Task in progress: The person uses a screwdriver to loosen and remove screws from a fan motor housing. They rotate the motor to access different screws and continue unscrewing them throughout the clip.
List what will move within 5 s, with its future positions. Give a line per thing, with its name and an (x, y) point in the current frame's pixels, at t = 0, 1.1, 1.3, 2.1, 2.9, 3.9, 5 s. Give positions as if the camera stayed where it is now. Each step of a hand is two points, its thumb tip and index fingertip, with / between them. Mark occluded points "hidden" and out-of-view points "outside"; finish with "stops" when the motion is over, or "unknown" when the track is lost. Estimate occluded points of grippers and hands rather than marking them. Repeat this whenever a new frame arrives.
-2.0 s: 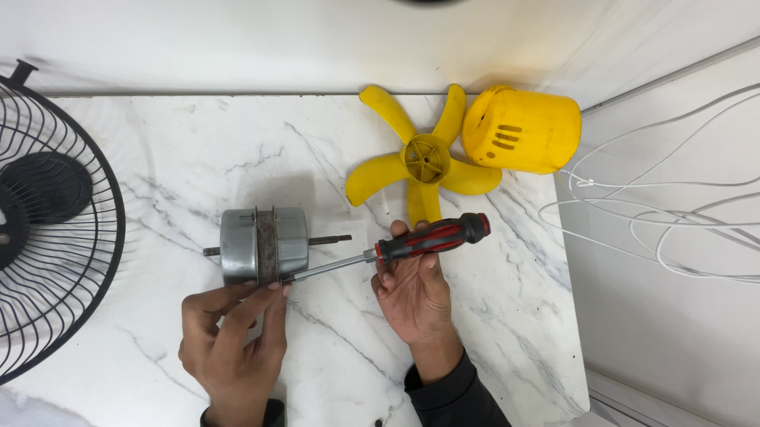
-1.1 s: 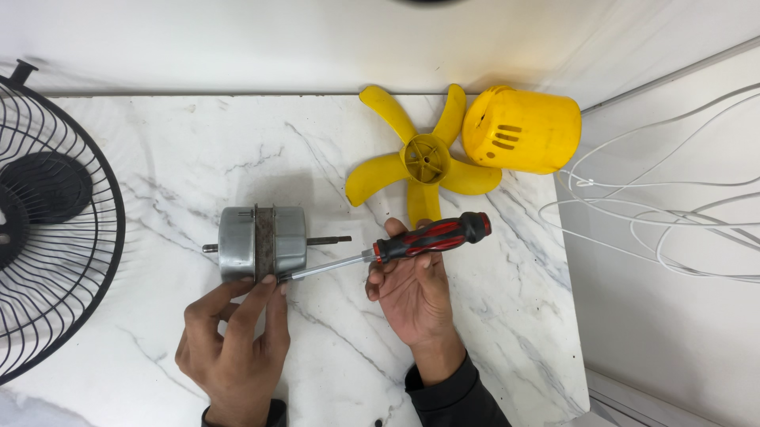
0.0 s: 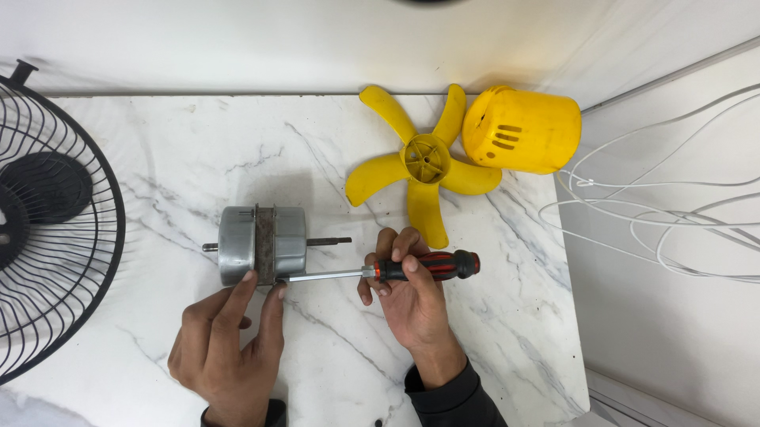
red and black screwdriver: (389, 270) (383, 265) (378, 264) (377, 260) (375, 260) (369, 258) (377, 258)
left hand: (282, 287)/(247, 278) (276, 287)/(245, 276) (272, 287)/(242, 276) (234, 283)/(220, 271) (236, 283)/(223, 270) (224, 289)/(203, 261) (219, 286)/(205, 261)
right hand: (409, 258)/(399, 260) (409, 252)/(395, 223) (398, 253)/(389, 223) (421, 242)/(414, 213) (428, 242)/(406, 215) (416, 248)/(401, 216) (416, 250)/(412, 215)

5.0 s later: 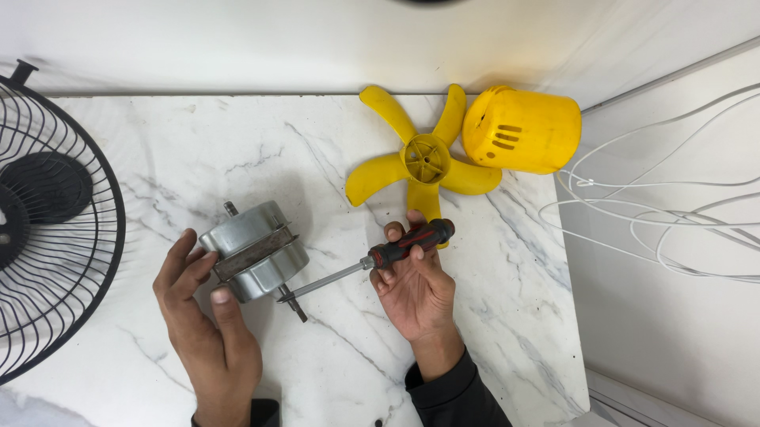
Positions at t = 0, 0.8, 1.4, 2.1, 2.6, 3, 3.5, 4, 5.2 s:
silver metal fan motor: (256, 251) (244, 253) (232, 255) (234, 253) (235, 241) (264, 241) (254, 236) (257, 240) (266, 244)
red and black screwdriver: (378, 257) (380, 251) (374, 247) (378, 246) (383, 258) (372, 260) (400, 263) (385, 301) (389, 264)
left hand: (219, 285)/(205, 260) (246, 277)/(180, 242) (215, 277)/(158, 233) (275, 276)/(155, 234) (278, 270)/(178, 228) (291, 281)/(207, 230) (257, 276)/(201, 227) (278, 282)/(189, 234) (260, 300)/(228, 280)
right hand: (416, 249)/(413, 214) (415, 252)/(417, 210) (409, 252)/(411, 205) (415, 249)/(416, 202) (420, 256)/(419, 204) (402, 263)/(413, 220) (414, 276)/(426, 238) (380, 339)/(392, 287) (381, 268)/(413, 209)

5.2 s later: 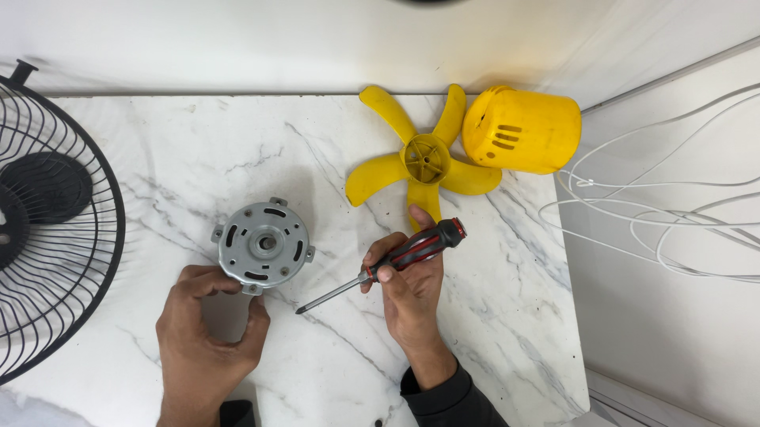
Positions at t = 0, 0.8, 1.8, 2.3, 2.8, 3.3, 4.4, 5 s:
silver metal fan motor: (264, 244) (261, 243) (260, 240) (265, 229) (269, 232) (264, 228) (264, 238) (271, 239)
red and black screwdriver: (387, 263) (385, 306) (380, 281) (360, 272) (392, 318) (380, 300) (391, 292) (382, 298)
left hand: (258, 300)/(226, 280) (258, 293)/(238, 288) (270, 292)/(237, 289) (270, 282)/(254, 282) (276, 280)/(249, 283) (266, 277)/(240, 280) (249, 284)/(231, 275) (259, 286)/(239, 280)
right hand: (379, 268)/(411, 208) (352, 300)/(395, 261) (341, 286)/(385, 241) (337, 284)/(352, 242) (347, 320)/(417, 272) (363, 312)/(373, 247) (376, 293)/(383, 247) (400, 308)/(374, 260)

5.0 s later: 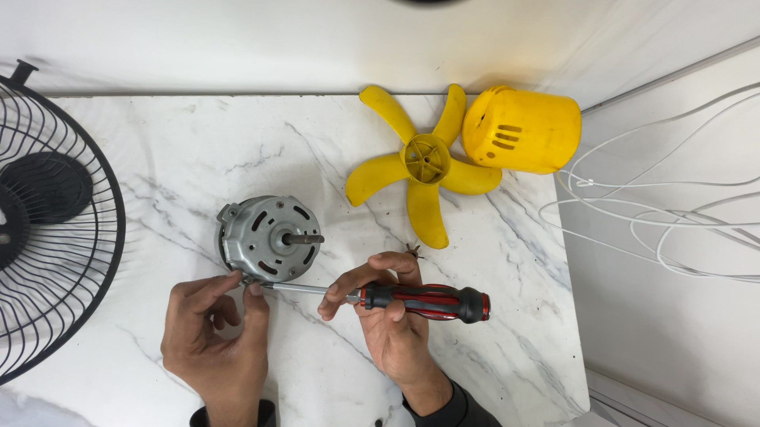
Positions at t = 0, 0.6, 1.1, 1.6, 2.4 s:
red and black screwdriver: (380, 297) (367, 306) (365, 311) (361, 313) (358, 317)
right hand: (398, 307)/(372, 259) (365, 333)/(358, 267) (335, 331)/(350, 269) (315, 340)/(366, 241) (323, 339)/(364, 260)

